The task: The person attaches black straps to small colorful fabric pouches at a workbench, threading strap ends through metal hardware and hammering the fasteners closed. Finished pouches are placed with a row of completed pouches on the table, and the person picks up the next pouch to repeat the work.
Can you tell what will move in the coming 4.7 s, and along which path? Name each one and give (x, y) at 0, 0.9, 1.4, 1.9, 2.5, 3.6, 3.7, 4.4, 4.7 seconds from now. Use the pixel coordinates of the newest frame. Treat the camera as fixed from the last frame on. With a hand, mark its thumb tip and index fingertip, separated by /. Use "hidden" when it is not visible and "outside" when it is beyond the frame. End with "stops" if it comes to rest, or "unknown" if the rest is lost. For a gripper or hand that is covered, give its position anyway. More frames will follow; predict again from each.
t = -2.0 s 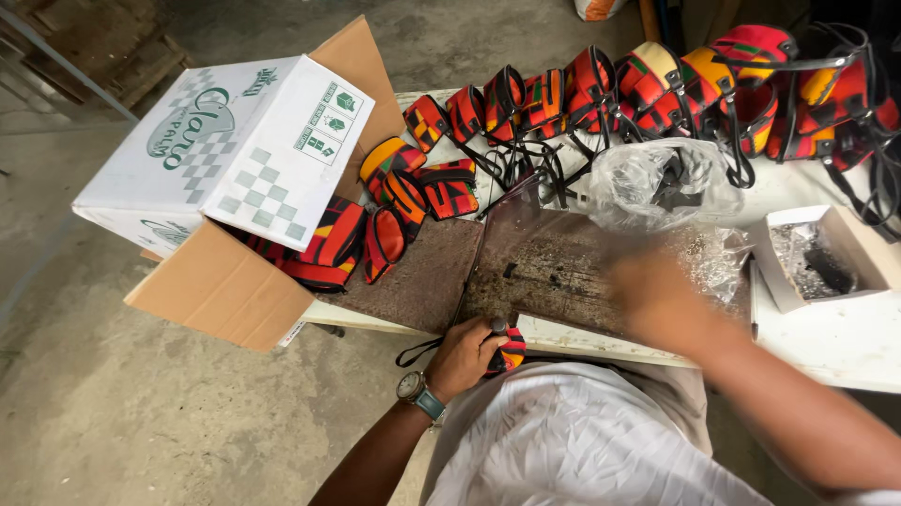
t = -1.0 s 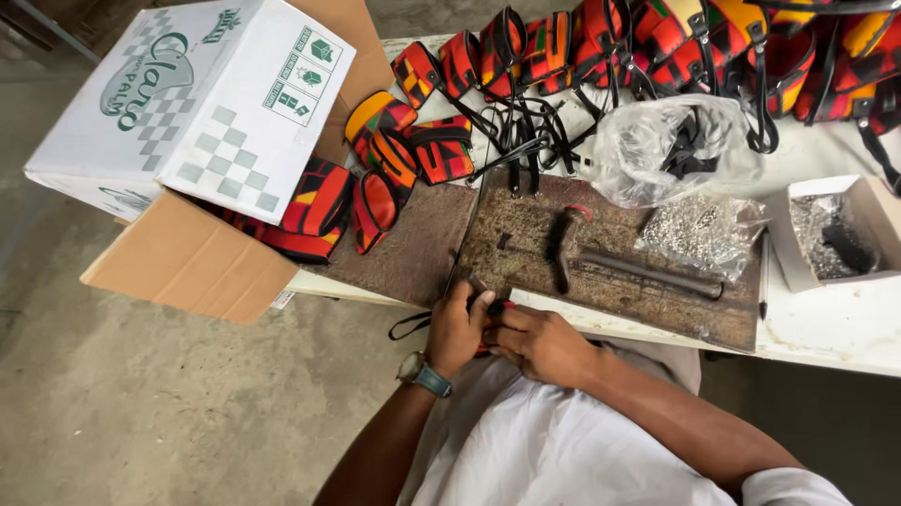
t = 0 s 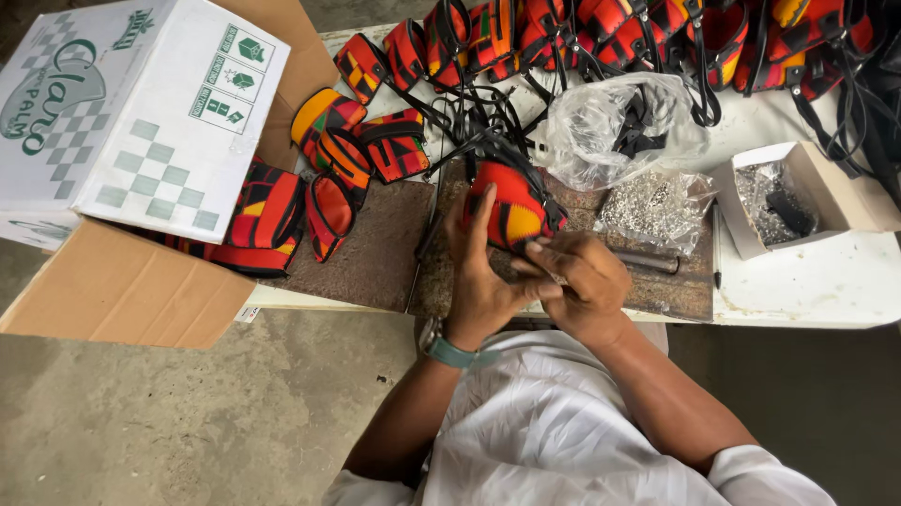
red and yellow patterned pouch with black strap: (507, 208) (499, 207) (514, 232) (539, 250) (531, 241) (523, 240) (525, 242) (476, 231) (509, 225)
left hand: (556, 289)/(486, 189) (506, 275)/(493, 185) (541, 297)/(492, 203) (542, 249)/(528, 233) (529, 240)/(527, 235) (527, 239)/(526, 239) (530, 237)/(523, 237) (464, 220)/(467, 220) (493, 212)/(495, 211)
right hand: (522, 264)/(534, 247) (566, 256)/(539, 189) (549, 249)/(542, 227) (578, 238)/(570, 223) (558, 228)/(547, 217) (537, 235)/(537, 219) (536, 228)/(530, 217) (765, 188)/(769, 181) (759, 213)/(764, 208)

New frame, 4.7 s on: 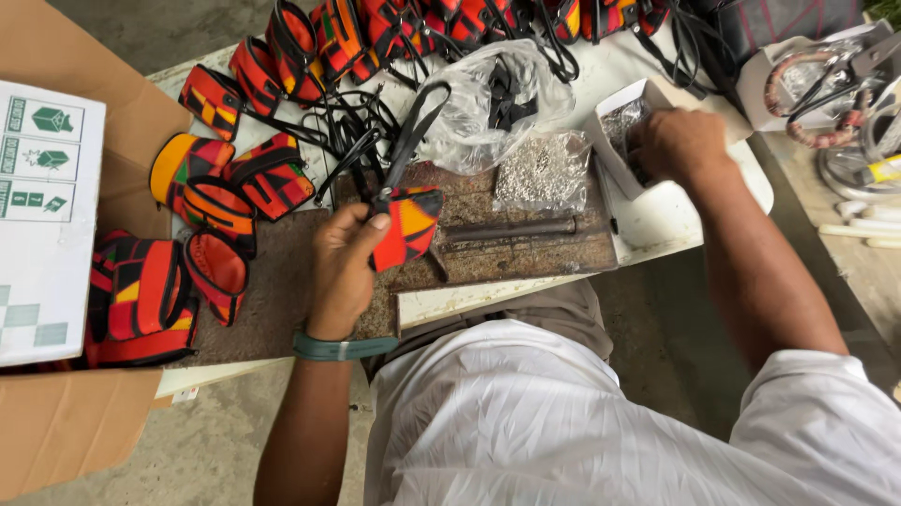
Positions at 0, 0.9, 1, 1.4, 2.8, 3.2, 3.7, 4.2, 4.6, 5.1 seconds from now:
red and yellow patterned pouch with black strap: (404, 228) (468, 176) (467, 176) (457, 176) (445, 182) (446, 182) (441, 191) (467, 249) (452, 318) (381, 352)
short metal punch rod: (333, 261) (333, 261) (333, 261) (333, 261) (333, 261) (333, 261) (333, 261) (333, 261) (333, 261) (333, 231)
left hand: (383, 220)/(386, 218) (449, 181)/(452, 180) (450, 181)/(452, 179) (456, 188)/(462, 183) (465, 206)/(461, 199) (465, 206)/(459, 200) (467, 218)/(462, 211) (443, 244)/(451, 237) (453, 266)/(458, 271) (346, 255)/(336, 248)
right hand: (636, 147)/(640, 141) (559, 164)/(557, 158) (507, 188)/(508, 181) (472, 186)/(498, 159) (477, 201)/(483, 186) (480, 206)/(484, 191) (486, 211)/(495, 165) (491, 264)/(487, 201) (493, 335)/(477, 284) (414, 355)/(403, 344)

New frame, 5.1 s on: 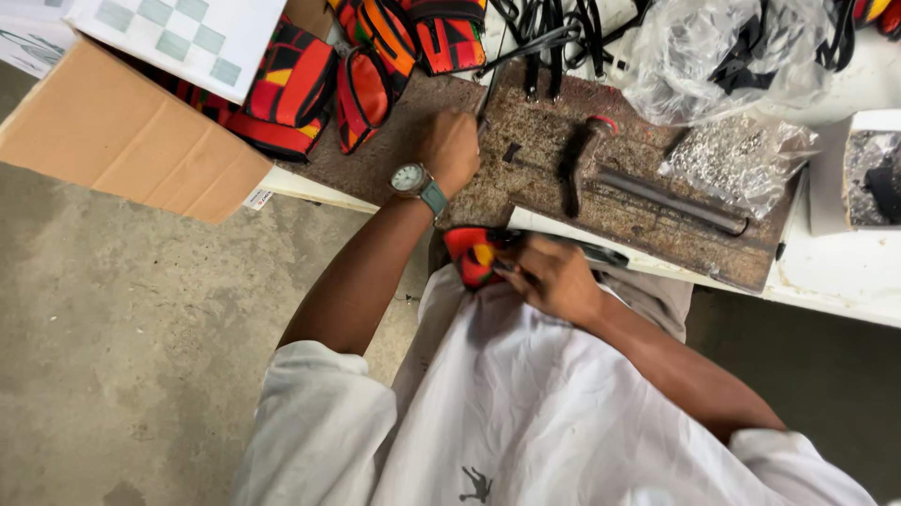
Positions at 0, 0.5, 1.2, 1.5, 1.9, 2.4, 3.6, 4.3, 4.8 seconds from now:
red and yellow patterned pouch with black strap: (476, 256) (468, 251) (484, 257) (495, 257) (494, 252) (492, 252) (491, 252) (626, 135) (623, 131)
metal claw hammer: (631, 187) (631, 187) (631, 187) (626, 187) (689, 94) (804, 6) (699, 189) stops
short metal punch rod: (480, 118) (462, 190) (469, 224) (479, 227) (476, 227) (478, 223) (470, 224) (477, 194) (486, 156)
left hand: (474, 149)/(468, 138) (468, 197)/(467, 171) (482, 233)/(480, 222) (485, 239)/(483, 229) (480, 235)/(481, 227) (483, 232)/(483, 224) (478, 226)/(473, 218) (525, 128)/(548, 123) (593, 154)/(585, 92)
right hand: (503, 275)/(500, 259) (497, 274)/(496, 253) (514, 289)/(517, 253) (632, 210)/(649, 185) (659, 137)/(680, 131) (788, 80)/(803, 33) (525, 289)/(510, 265) (661, 191)/(664, 182) (765, 141)/(728, 125)

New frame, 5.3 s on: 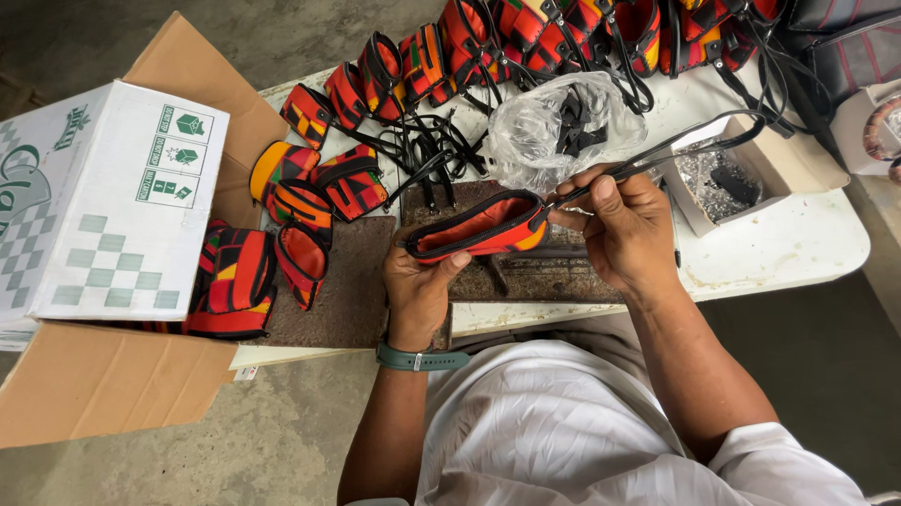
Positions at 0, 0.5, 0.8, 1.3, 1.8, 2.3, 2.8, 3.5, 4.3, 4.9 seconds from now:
red and yellow patterned pouch with black strap: (476, 229) (487, 224) (485, 232) (491, 232) (471, 249) (477, 252) (532, 213) outside (515, 47) (515, 47)
left hand: (462, 255)/(440, 230) (471, 256)/(455, 227) (472, 257)/(453, 234) (474, 258)/(456, 227) (448, 265)/(439, 235) (463, 275)/(447, 250) (503, 207)/(495, 185) (503, 261)/(497, 253) (523, 327)/(516, 314) (392, 307)/(378, 299)
right hand: (606, 183)/(583, 184) (559, 225)/(570, 171) (536, 227)/(548, 193) (585, 196)/(577, 164) (644, 212)/(645, 153) (666, 186)/(676, 182) (603, 253)/(595, 227) (554, 8)/(572, 6) (592, 116)/(586, 86) (557, 270)/(550, 238)

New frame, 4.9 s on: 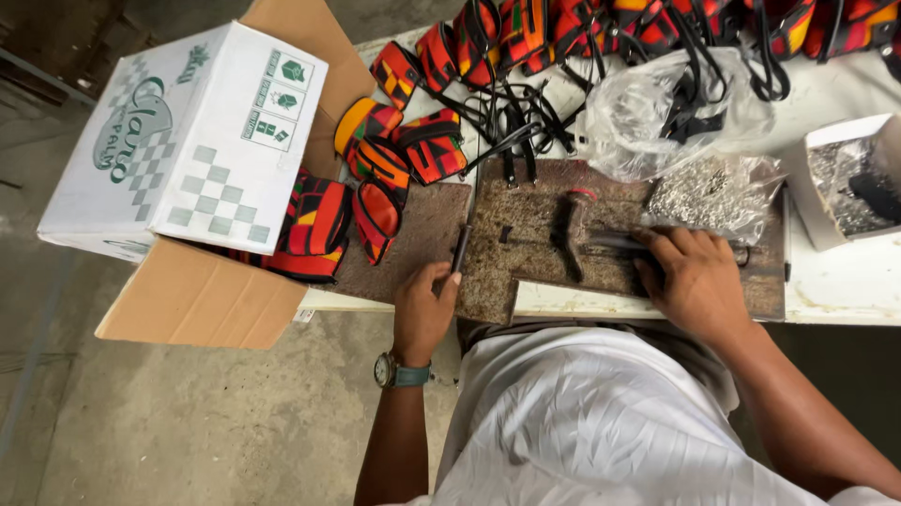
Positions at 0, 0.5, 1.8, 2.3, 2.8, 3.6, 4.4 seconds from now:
red and green patterned pouch without strap: (376, 219) (375, 206) (475, 205) (583, 218) (614, 240) (553, 250) (560, 243)
left hand: (457, 276)/(445, 265) (414, 230)/(386, 207) (449, 243)/(439, 218) (548, 245)/(529, 212) (571, 203)/(570, 181) (553, 227)/(532, 204) (565, 210)/(547, 202)
right hand: (639, 263)/(637, 229) (639, 260)/(637, 228) (638, 262)/(639, 230) (634, 223)/(648, 193) (626, 262)/(644, 227) (703, 200)/(717, 201) (700, 195)/(688, 188)

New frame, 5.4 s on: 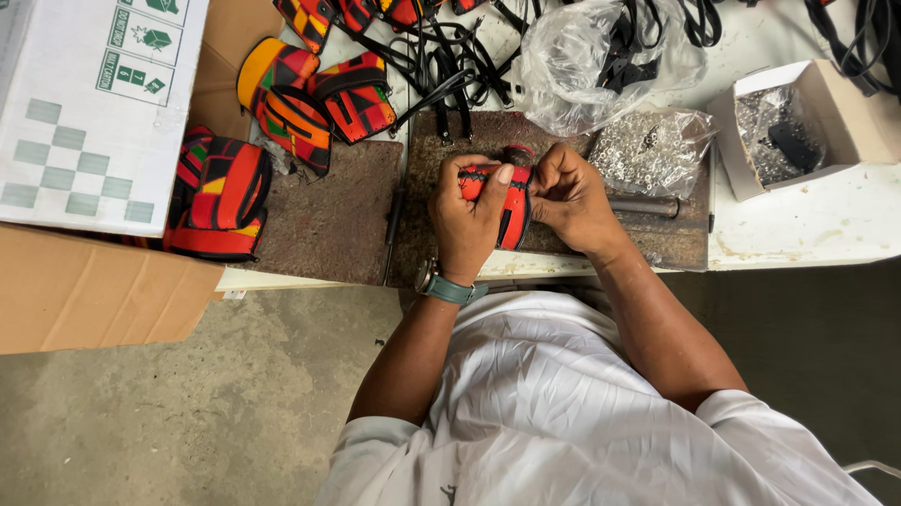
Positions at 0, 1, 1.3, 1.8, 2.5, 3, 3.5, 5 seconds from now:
red and green patterned pouch without strap: (500, 202) (469, 187) (480, 197) (483, 195) (472, 194) (469, 194) (466, 201) (465, 209)
clear plastic bag of black tabs: (608, 63) (608, 63) (608, 63) (607, 51) (607, 48) (631, 50) (603, 50) (596, 40)
left hand: (506, 169)/(485, 162) (420, 156)/(438, 145) (442, 164)/(465, 154) (427, 163)/(457, 154) (451, 159)/(444, 160) (450, 160)/(442, 162) (444, 170)/(439, 171) (442, 179)/(438, 177)
right hand: (522, 203)/(549, 185) (562, 158)/(559, 148) (589, 142)/(610, 142) (592, 134)/(596, 121) (639, 98)/(628, 98) (682, 100)/(683, 97) (619, 114)/(607, 106) (556, 132)/(545, 124)

